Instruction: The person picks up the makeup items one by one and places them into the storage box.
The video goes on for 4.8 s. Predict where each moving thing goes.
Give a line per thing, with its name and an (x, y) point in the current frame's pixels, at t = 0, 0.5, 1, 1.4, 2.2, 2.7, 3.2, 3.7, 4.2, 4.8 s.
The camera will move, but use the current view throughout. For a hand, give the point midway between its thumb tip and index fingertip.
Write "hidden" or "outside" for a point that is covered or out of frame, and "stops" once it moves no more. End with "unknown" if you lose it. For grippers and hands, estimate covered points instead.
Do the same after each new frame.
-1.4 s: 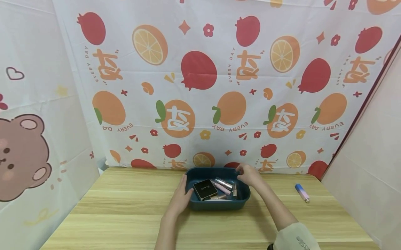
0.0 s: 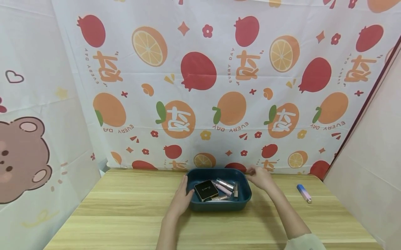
right hand: (236, 175) (242, 177) (249, 179) (256, 181) (269, 182) (277, 183) (283, 182) (290, 185) (292, 190) (297, 193)

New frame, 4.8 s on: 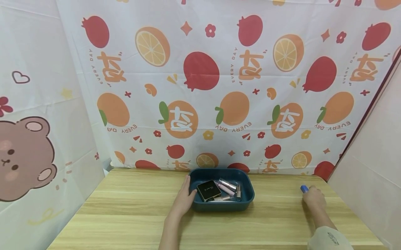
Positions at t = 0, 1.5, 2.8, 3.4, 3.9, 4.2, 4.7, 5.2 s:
blue and pink gradient cosmetic tube: (308, 194) (304, 191) (290, 181) (288, 179) (286, 178) (284, 178) stops
right hand: (301, 194) (296, 191) (281, 181) (278, 179) (276, 179) (275, 179) stops

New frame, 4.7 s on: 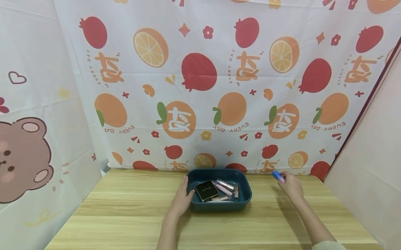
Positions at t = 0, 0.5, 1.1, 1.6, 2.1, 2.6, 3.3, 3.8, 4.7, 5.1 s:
blue and pink gradient cosmetic tube: (281, 178) (279, 178) (276, 177) (272, 177) (269, 176) (268, 175) (260, 175) (255, 174) (248, 175) (244, 176)
right hand: (271, 179) (270, 179) (266, 177) (263, 177) (259, 176) (258, 175) (250, 175) (244, 175) (237, 175) (233, 176)

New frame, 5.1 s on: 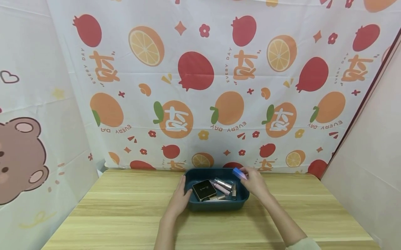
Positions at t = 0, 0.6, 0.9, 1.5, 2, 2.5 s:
blue and pink gradient cosmetic tube: (242, 176) (235, 177) (233, 178) (230, 182) (228, 184) hidden
right hand: (230, 175) (224, 177) (222, 179) (219, 183) (217, 185) unknown

